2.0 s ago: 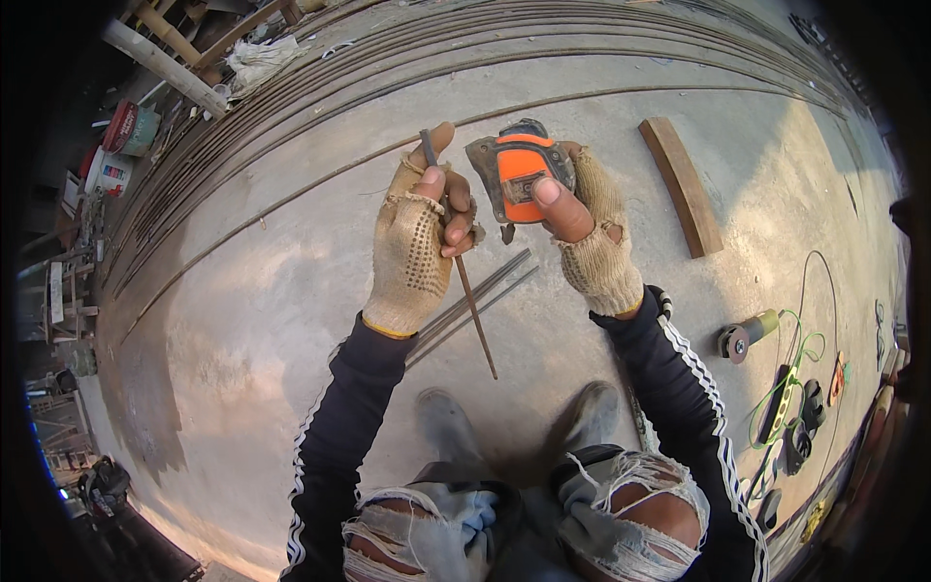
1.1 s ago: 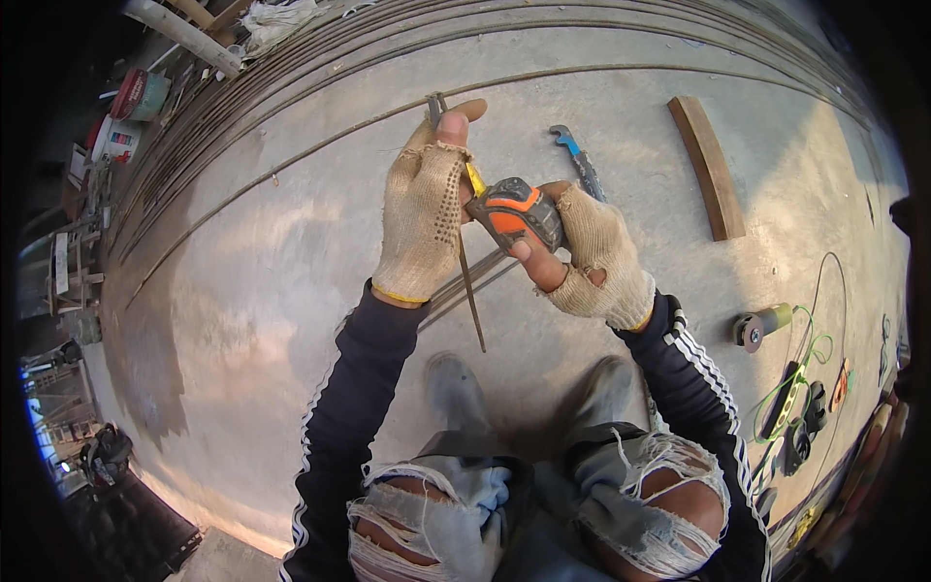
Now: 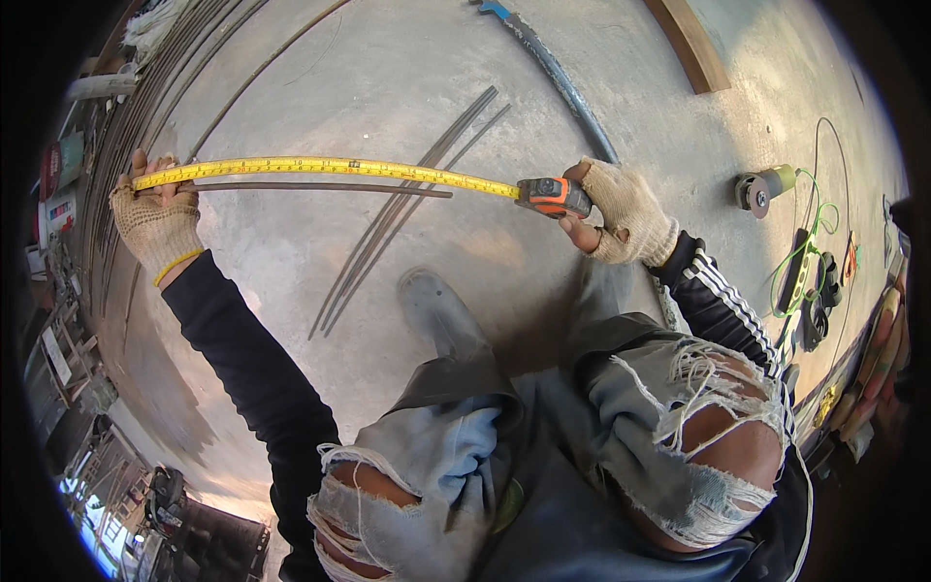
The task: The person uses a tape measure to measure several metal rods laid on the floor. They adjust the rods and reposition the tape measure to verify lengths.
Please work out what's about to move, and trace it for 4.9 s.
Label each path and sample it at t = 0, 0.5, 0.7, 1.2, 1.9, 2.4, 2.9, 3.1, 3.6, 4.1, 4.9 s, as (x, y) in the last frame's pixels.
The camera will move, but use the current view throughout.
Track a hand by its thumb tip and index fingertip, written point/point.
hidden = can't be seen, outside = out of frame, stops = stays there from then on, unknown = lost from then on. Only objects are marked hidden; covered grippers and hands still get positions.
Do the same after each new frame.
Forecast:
orange and black tape measure: (553, 196) (542, 198) (547, 199) (590, 168) (544, 221) (564, 153) outside hidden hidden (222, 80) (494, 185)
short metal rod: (291, 186) (285, 186) (291, 184) (288, 159) (261, 118) stops
longer metal rod: (390, 202) (390, 202) (390, 202) (390, 202) (381, 215) (432, 119) (82, 111) hidden hidden hidden (246, 148)
left hand: (124, 183)/(143, 153) (124, 184)/(142, 157) (129, 183)/(156, 154) (133, 220)/(156, 176) (453, 177)/(445, 165) (440, 130)/(429, 125) unknown
right hand: (569, 221)/(570, 185) (559, 223)/(561, 185) (562, 222)/(562, 187) (594, 185)/(600, 158) (542, 223)/(556, 218) (573, 145)/(572, 156) outside unknown

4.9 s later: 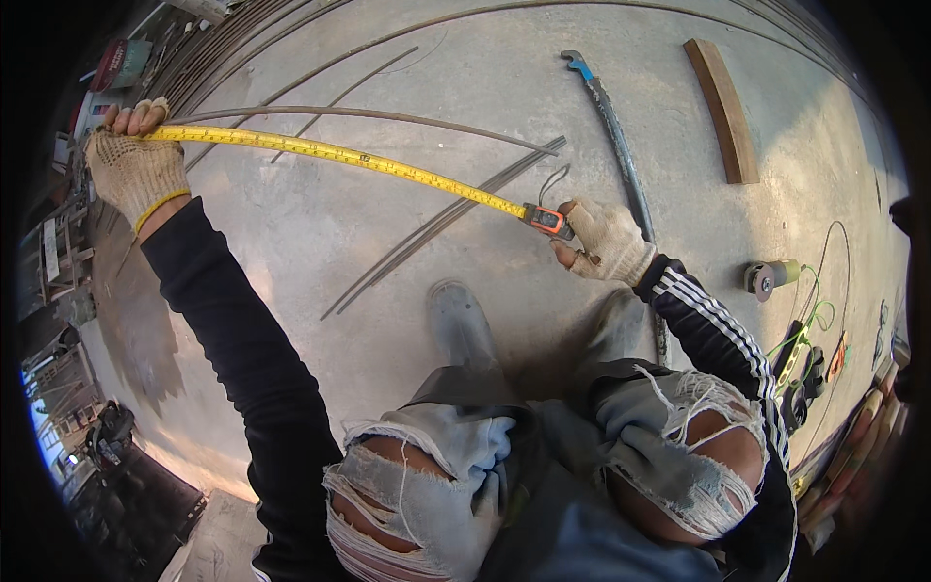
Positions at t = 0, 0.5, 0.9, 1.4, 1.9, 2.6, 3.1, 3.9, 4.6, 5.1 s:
orange and black tape measure: (548, 221) (596, 218) (589, 221) (665, 186) (668, 141) (648, 132) (667, 121) (648, 202) (594, 208) (596, 213)
longer metal rod: (342, 112) (363, 233) (371, 243) (420, 173) (439, 180) (442, 172) (443, 167) (404, 189) (405, 218) (432, 225)
left hand: (102, 131)/(119, 115) (201, 229)/(208, 232) (205, 236)/(209, 243) (240, 211)/(245, 218) (292, 219)/(299, 221) (286, 228)/(292, 226) (292, 204)/(300, 202) (220, 180)/(225, 183) (232, 229)/(235, 230) (272, 236)/(277, 236)
right hand: (561, 244)/(566, 213) (613, 240)/(614, 215) (605, 242)/(606, 216) (674, 210)/(682, 181) (677, 156)/(684, 135) (660, 146)/(662, 120) (673, 135)/(682, 113) (657, 222)/(662, 194) (610, 228)/(613, 202) (614, 233)/(619, 210)

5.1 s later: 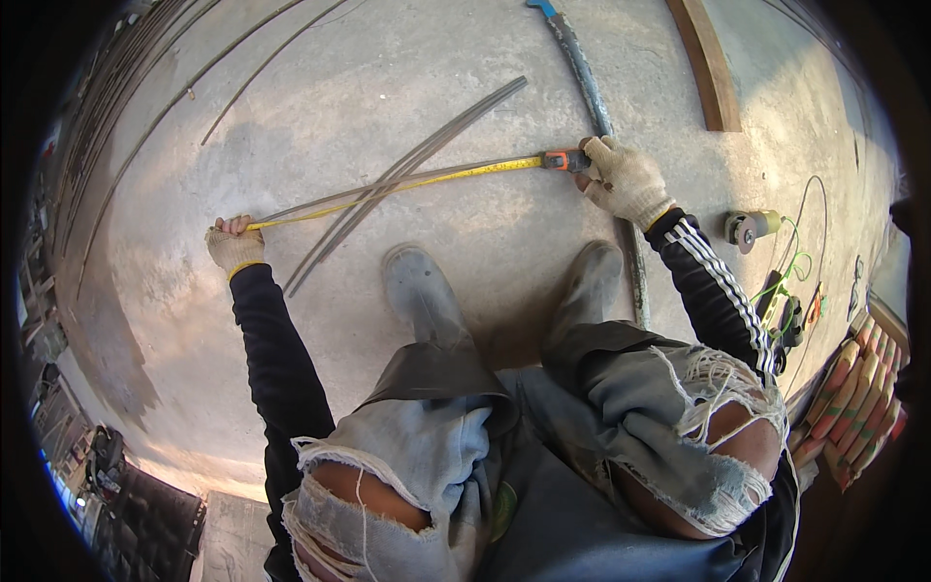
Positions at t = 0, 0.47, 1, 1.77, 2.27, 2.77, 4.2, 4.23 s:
orange and black tape measure: (563, 160) (550, 132) (517, 49) (535, 37) (531, 38) (444, 146) (561, 49) (562, 50)
longer metal rod: (381, 185) (365, 150) (373, 137) (383, 129) (381, 126) (373, 133) stops
left hand: (213, 224)/(218, 223) (218, 238)/(222, 238) (224, 234)/(236, 226) (237, 225)/(238, 237) (242, 225)/(231, 233) (407, 137)/(421, 136) (236, 232)/(240, 235) (236, 231)/(241, 234)
right hand: (585, 181)/(590, 157) (575, 152)/(578, 124) (542, 58)/(543, 36) (568, 52)/(560, 25) (558, 54)/(559, 34) (465, 176)/(467, 136) (602, 59)/(601, 41) (602, 60)/(600, 41)

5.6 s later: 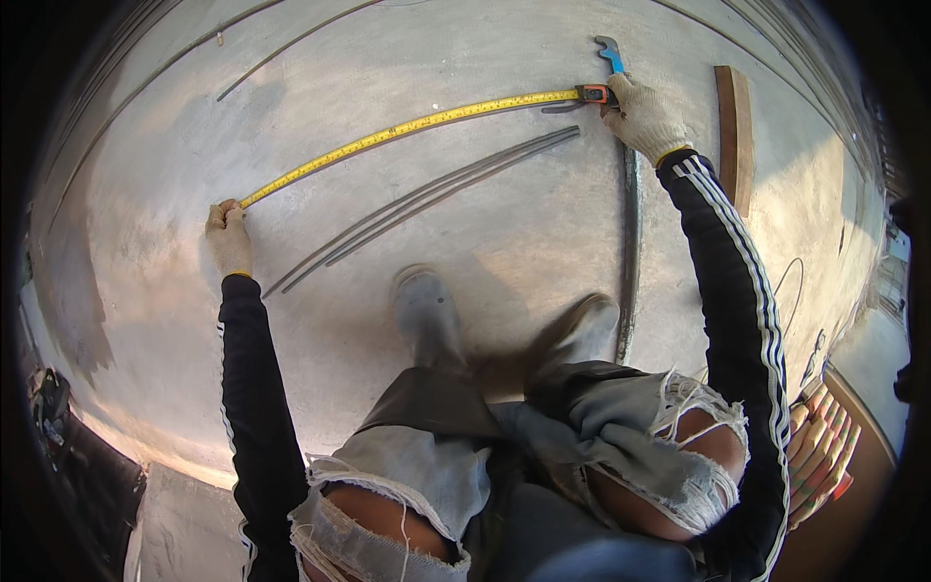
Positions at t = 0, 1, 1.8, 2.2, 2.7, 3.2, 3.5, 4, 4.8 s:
orange and black tape measure: (595, 95) (587, 96) (583, 101) (592, 103) (599, 106) (600, 114) (599, 116) (594, 115) (581, 88)
right hand: (606, 108)/(615, 91) (607, 107)/(603, 92) (595, 114)/(597, 95) (534, 131)/(523, 121) (486, 128)/(491, 124) (487, 127)/(491, 123) (509, 114)/(507, 101) (609, 134)/(598, 98) (596, 97)/(586, 74)

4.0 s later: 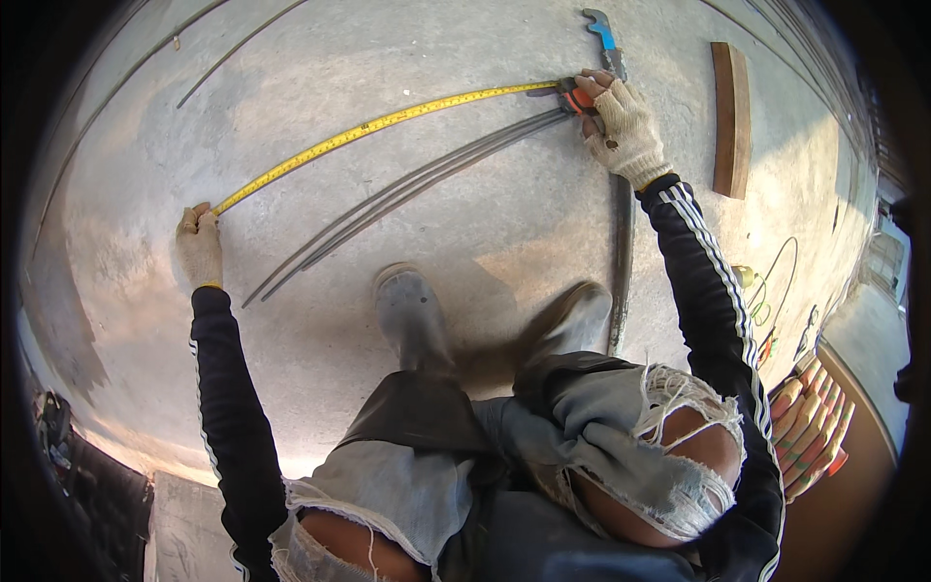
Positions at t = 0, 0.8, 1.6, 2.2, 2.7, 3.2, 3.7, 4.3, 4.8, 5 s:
orange and black tape measure: (577, 96) (563, 68) (566, 73) (580, 71) (583, 71) (586, 71) stops
right hand: (594, 115)/(582, 78) (580, 76)/(569, 53) (587, 82)/(575, 60) (538, 122)/(523, 103) (463, 116)/(470, 106) stops

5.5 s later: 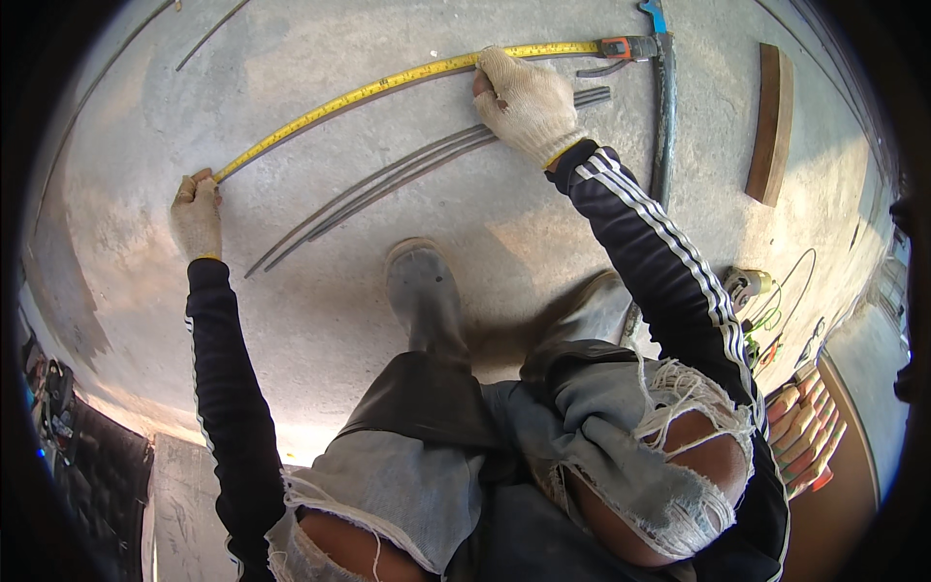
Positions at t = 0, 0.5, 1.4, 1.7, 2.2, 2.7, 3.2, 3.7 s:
orange and black tape measure: (627, 48) (626, 46) (621, 48) (620, 46) (656, 53) (644, 70) (617, 85) (581, 81)
left hand: (207, 180)/(212, 172) (208, 179)/(212, 171) (210, 177)/(215, 169) (210, 176)/(216, 168) (215, 214)/(215, 207) (228, 240)/(236, 230) (247, 256)/(255, 249) (245, 272)/(252, 265)
right hand: (482, 87)/(487, 78) (486, 87)/(491, 77) (651, 29)/(651, 3) (637, 57)/(629, 26) (669, 61)/(668, 32) (662, 76)/(662, 48) (640, 92)/(630, 64) (610, 88)/(598, 56)

